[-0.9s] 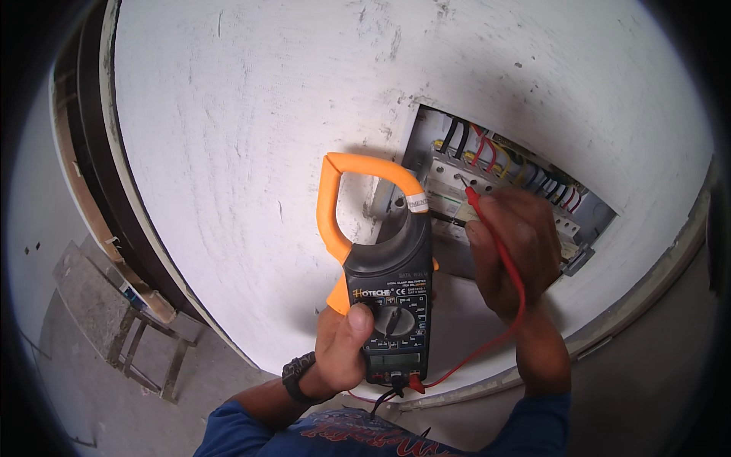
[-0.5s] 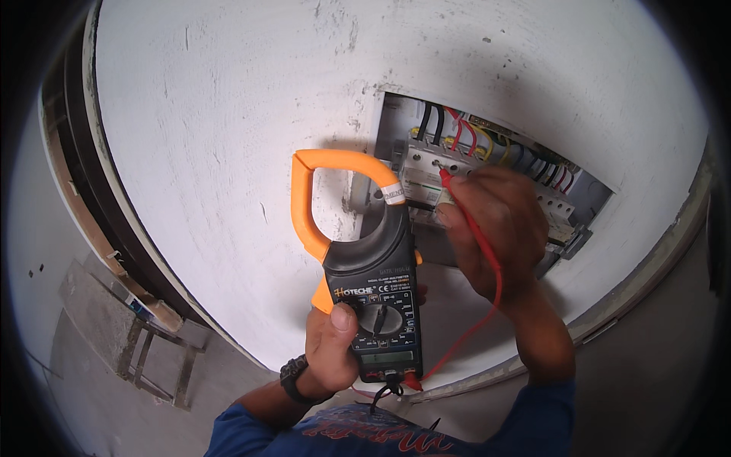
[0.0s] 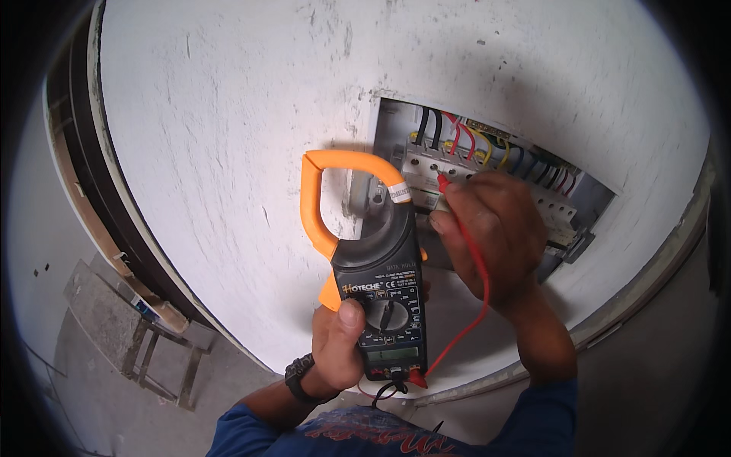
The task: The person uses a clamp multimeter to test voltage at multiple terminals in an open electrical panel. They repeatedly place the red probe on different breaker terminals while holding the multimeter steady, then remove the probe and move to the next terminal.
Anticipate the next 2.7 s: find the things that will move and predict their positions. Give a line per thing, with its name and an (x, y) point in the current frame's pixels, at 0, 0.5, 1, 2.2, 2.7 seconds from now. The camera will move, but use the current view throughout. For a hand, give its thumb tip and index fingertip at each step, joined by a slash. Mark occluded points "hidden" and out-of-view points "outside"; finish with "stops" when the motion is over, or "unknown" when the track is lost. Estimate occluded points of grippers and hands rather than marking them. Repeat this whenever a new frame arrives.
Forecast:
black and orange clamp multimeter: (375, 270) (376, 268) (379, 269) (384, 278) (394, 275)
red test probe: (457, 213) (449, 214) (454, 211) (480, 221) (476, 222)
left hand: (344, 300)/(395, 265) (346, 300)/(397, 264) (346, 301)/(397, 261) (356, 310)/(404, 270) (362, 305)/(410, 271)
right hand: (430, 212)/(452, 194) (419, 212)/(446, 193) (423, 211)/(450, 192) (449, 225)/(476, 202) (444, 227)/(471, 207)

